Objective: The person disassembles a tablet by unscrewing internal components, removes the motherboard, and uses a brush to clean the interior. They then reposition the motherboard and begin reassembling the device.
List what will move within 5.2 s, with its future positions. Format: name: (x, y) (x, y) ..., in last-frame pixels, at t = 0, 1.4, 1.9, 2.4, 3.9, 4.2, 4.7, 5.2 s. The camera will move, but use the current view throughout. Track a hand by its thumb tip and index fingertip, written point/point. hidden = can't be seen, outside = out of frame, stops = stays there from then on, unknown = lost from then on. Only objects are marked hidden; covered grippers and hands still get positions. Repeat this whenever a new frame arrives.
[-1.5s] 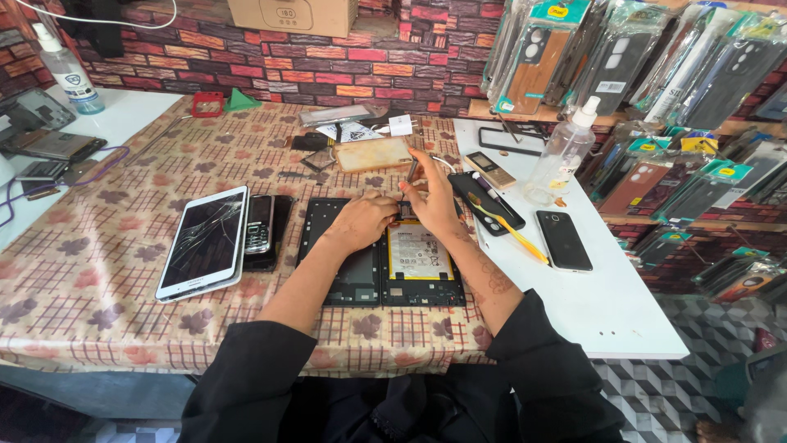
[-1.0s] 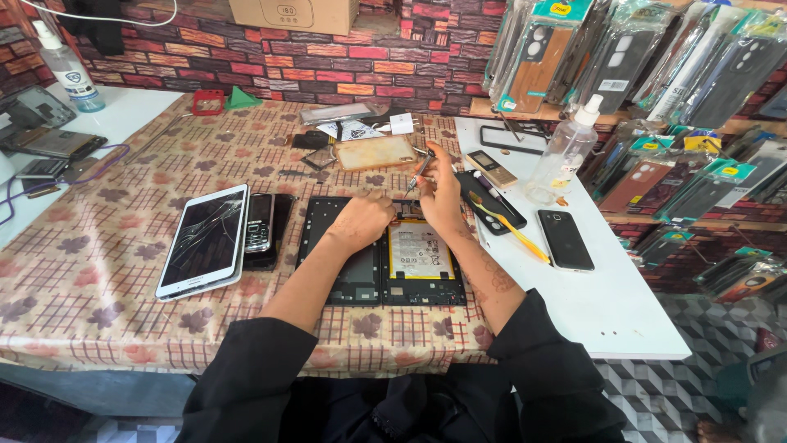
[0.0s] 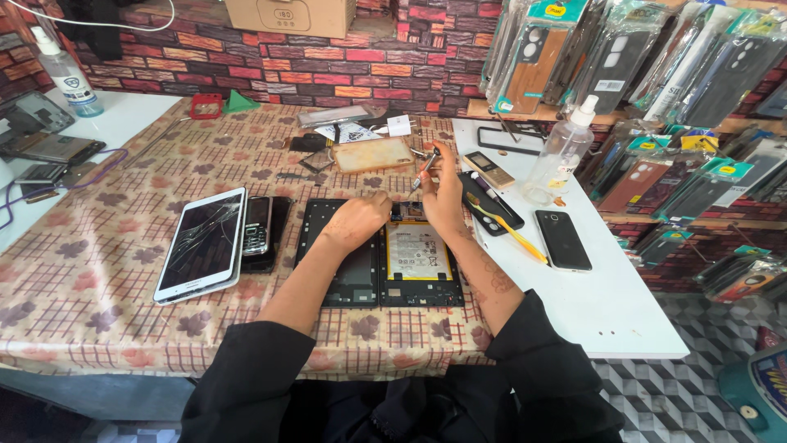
small silver screwdriver: (425, 169) (408, 187) (376, 197) (415, 185) (409, 197) (407, 206) stops
left hand: (381, 213)/(381, 210) (332, 165)/(332, 163) (325, 171)/(333, 172) (340, 173)/(344, 183) (373, 238)/(385, 233) stops
right hand: (424, 174)/(433, 144) (408, 199)/(410, 174) (370, 204)/(371, 181) (408, 190)/(413, 195) (410, 204)/(408, 196) (407, 219)/(407, 200) (413, 216)/(405, 197) (408, 223)/(397, 205)

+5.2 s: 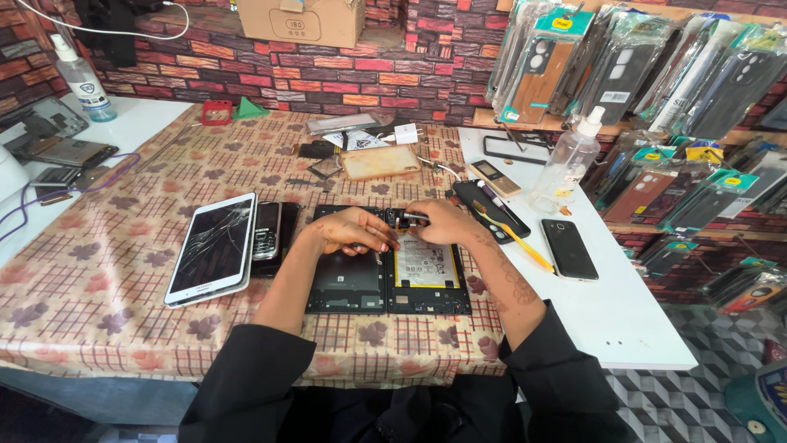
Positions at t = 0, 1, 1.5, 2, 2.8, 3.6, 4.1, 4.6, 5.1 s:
small silver screwdriver: (416, 217) (421, 195) (428, 202) (433, 219) (449, 179) (466, 240) stops
blue motherboard: (409, 220) (421, 205) (411, 223) (401, 269) (427, 286) (437, 249) (417, 222) (419, 224) (423, 224)
open tablet body with battery: (427, 262) (427, 262) (427, 262) (427, 262) (419, 217) stops
yellow toothbrush: (518, 240) (518, 240) (518, 240) (518, 240) (518, 240) (506, 215) (463, 219) (441, 218) (447, 211)
left hand: (381, 249)/(395, 242) (382, 251)/(395, 243) (373, 196)/(395, 231) (374, 257)/(386, 251) (395, 267)/(416, 261) (412, 257)/(420, 246) (393, 223)/(394, 217) (391, 224)/(392, 216) (396, 227)/(390, 210)
right hand: (419, 232)/(407, 213) (417, 206)/(420, 195) (411, 215)/(416, 204) (441, 265)/(424, 216) (447, 188)/(449, 180) (505, 211)/(508, 206) (464, 216)/(459, 211) (434, 220)/(439, 212) (445, 211)/(451, 206)

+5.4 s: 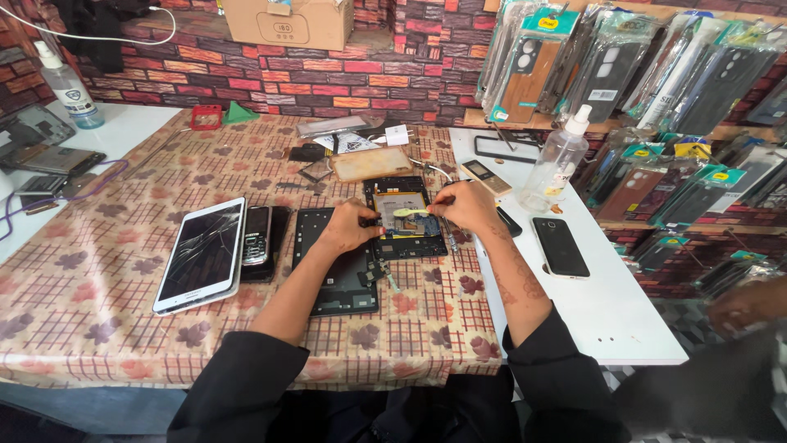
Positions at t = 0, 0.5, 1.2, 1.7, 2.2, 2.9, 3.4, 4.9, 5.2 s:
blue motherboard: (411, 225) (402, 224) (393, 225) (393, 226) (393, 224) (397, 222) (397, 220) (406, 222) (408, 222)
yellow toothbrush: (427, 212) (406, 212) (406, 214) (406, 216) (404, 215) (409, 225) (408, 226) (423, 222) (440, 222)
left hand: (383, 233)/(375, 215) (382, 234)/(369, 208) (358, 219)/(366, 209) (353, 220)/(370, 209) (367, 219)/(366, 208) (355, 225)/(372, 217) (378, 226)/(371, 218) (380, 232)/(370, 217) (381, 232)/(370, 216)
right hand: (429, 210)/(435, 205) (405, 210)/(414, 205) (401, 214)/(410, 212) (403, 216)/(412, 213) (404, 216)/(415, 214) (408, 226)/(420, 220) (411, 227)/(421, 221) (429, 223)/(433, 218) (445, 222)/(448, 217)

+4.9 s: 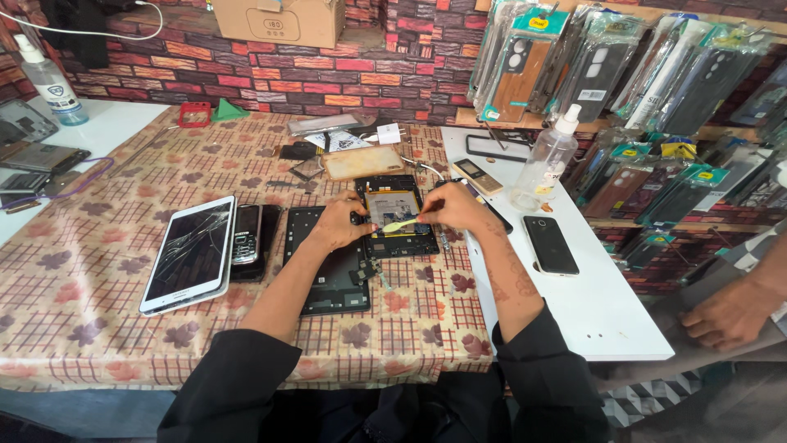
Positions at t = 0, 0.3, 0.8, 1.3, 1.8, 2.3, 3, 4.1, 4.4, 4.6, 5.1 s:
yellow toothbrush: (417, 220) (435, 220) (425, 214) (417, 214) (423, 213) (423, 213) (440, 211) (438, 218) (444, 227) (453, 226) (455, 217)
right hand: (422, 222)/(426, 216) (438, 221)/(441, 215) (429, 214)/(435, 211) (418, 214)/(426, 211) (424, 215)/(431, 212) (426, 214)/(431, 211) (442, 215)/(447, 210) (440, 220)/(447, 217) (450, 228)/(450, 223) (457, 227)/(457, 222) (459, 220)/(461, 215)

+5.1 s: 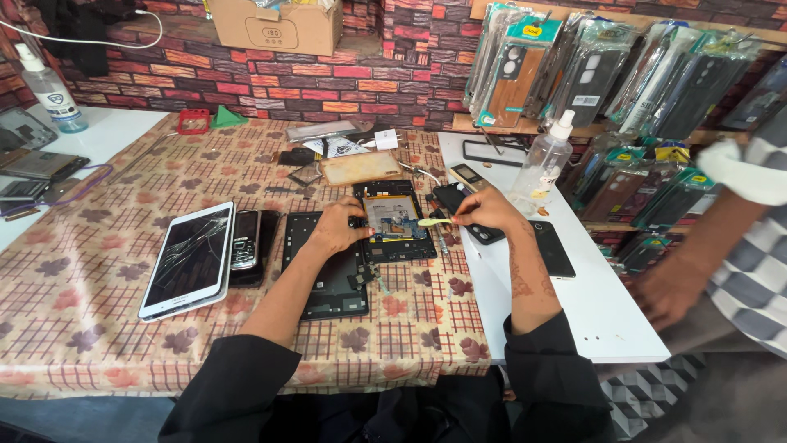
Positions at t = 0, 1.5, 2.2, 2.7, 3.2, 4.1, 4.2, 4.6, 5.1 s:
yellow toothbrush: (451, 220) (442, 200) (450, 221) (434, 230) (433, 234) (443, 228) (443, 225) (432, 223) (415, 218)
left hand: (371, 234)/(364, 216) (371, 232)/(360, 211) (377, 234)/(376, 219) (384, 233)/(375, 231) stops
right hand: (455, 223)/(457, 218) (447, 203)/(451, 199) (457, 223)/(455, 217) (440, 230)/(441, 224) (440, 234)/(438, 228) (449, 229)/(447, 223) (447, 225)/(447, 218) (436, 224)/(438, 218) (417, 220)/(422, 216)

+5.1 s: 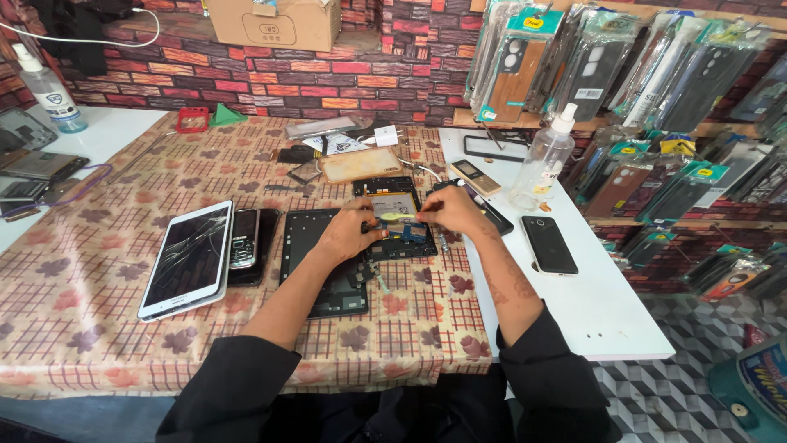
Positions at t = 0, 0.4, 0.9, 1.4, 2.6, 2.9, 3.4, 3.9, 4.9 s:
blue motherboard: (401, 231) (398, 230) (387, 225) (382, 226) (393, 227) (393, 225) (392, 223) (435, 251) (462, 277)
yellow toothbrush: (416, 217) (396, 218) (391, 219) (388, 233) (413, 227) (422, 225) (412, 204) (448, 193) (458, 237)
left hand: (385, 236)/(372, 227) (376, 235)/(363, 211) (358, 229)/(360, 209) (345, 223)/(362, 219) (358, 227)/(361, 222) (358, 227)/(360, 224) (363, 233)/(365, 215) (368, 274)/(380, 254) (389, 277)/(396, 265)
right hand: (418, 219)/(423, 214) (399, 220)/(405, 215) (391, 224)/(399, 221) (393, 237)/(400, 231) (417, 233)/(423, 228) (425, 229)/(429, 226) (410, 223)/(409, 203) (446, 241)/(443, 235) (466, 263)/(456, 243)

